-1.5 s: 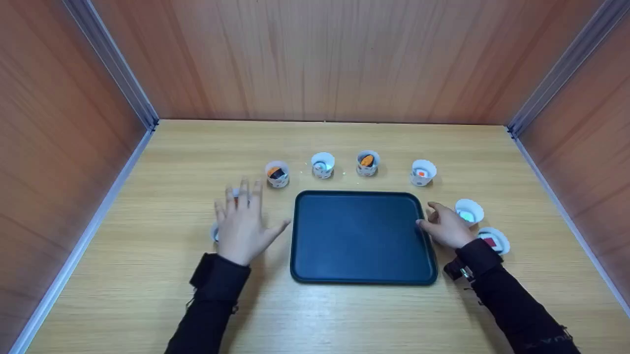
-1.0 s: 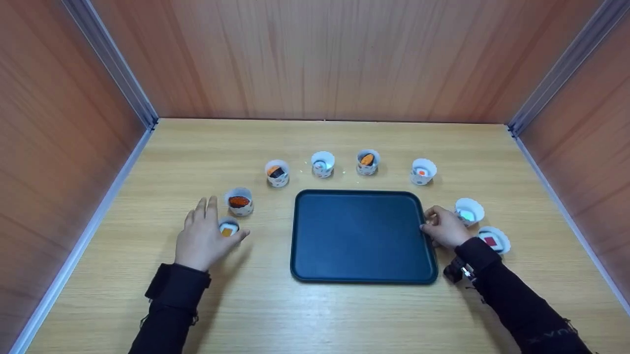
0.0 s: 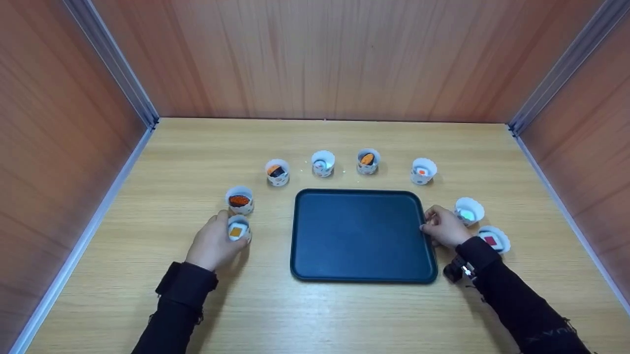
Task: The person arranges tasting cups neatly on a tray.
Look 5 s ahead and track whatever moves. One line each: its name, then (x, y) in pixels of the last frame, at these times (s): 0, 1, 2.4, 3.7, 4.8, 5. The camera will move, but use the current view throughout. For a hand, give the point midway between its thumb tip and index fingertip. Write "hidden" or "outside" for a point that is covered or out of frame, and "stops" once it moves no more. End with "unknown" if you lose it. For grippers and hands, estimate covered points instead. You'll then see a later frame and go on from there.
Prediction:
paper cup with yellow-centered sushi roll: (238, 230) (318, 197) stops
paper cup with red roe sushi: (239, 201) (239, 201) (239, 201) (242, 200) (338, 216) (353, 214)
left hand: (235, 227) (316, 197) (283, 180) (243, 197) (339, 214) (353, 213)

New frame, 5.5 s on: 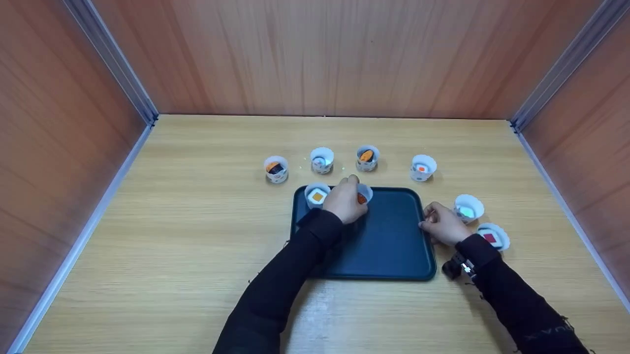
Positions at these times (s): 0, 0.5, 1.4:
left hand: (359, 195) (356, 195) (354, 180)

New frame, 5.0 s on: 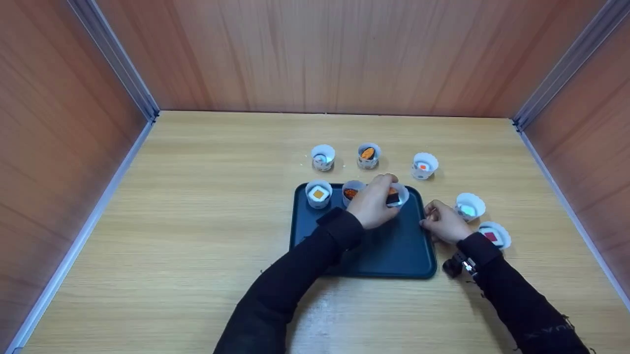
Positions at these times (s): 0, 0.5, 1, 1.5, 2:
left hand: (394, 194) (393, 194) (387, 193) (391, 190) (386, 180)

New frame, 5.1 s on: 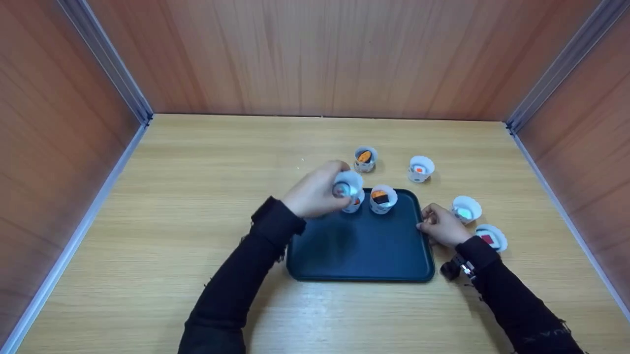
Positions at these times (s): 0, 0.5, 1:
paper cup with pale sushi piece: (348, 186) (354, 211) (354, 211)
left hand: (345, 185) (353, 207) (354, 209)
right hand: (416, 222) (415, 221) (392, 198)

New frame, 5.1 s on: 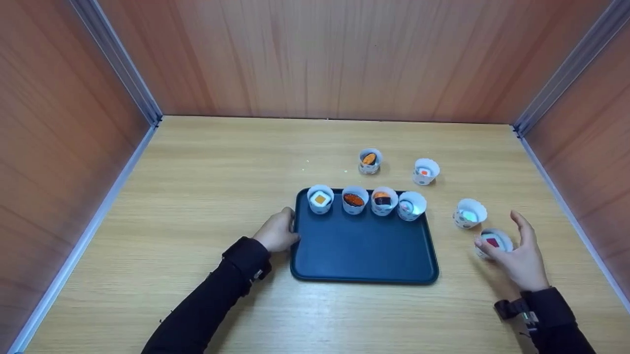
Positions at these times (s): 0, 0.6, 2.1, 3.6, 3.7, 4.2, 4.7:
paper cup with crimson-centered sushi roll: (494, 244) (494, 243) (355, 214) (319, 238) stops
right hand: (495, 225) (487, 240) (346, 213) (323, 219) (336, 213) (436, 189) (467, 199)

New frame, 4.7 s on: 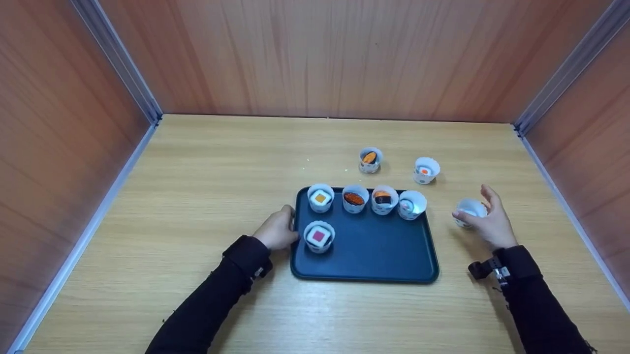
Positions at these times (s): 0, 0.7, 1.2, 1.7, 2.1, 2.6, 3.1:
paper cup with green-centered sushi roll: (470, 212) (467, 212) (445, 203) (385, 213) (357, 229) stops
right hand: (467, 198) (461, 211) (438, 200) (376, 211) (350, 229) (347, 234) (355, 214)

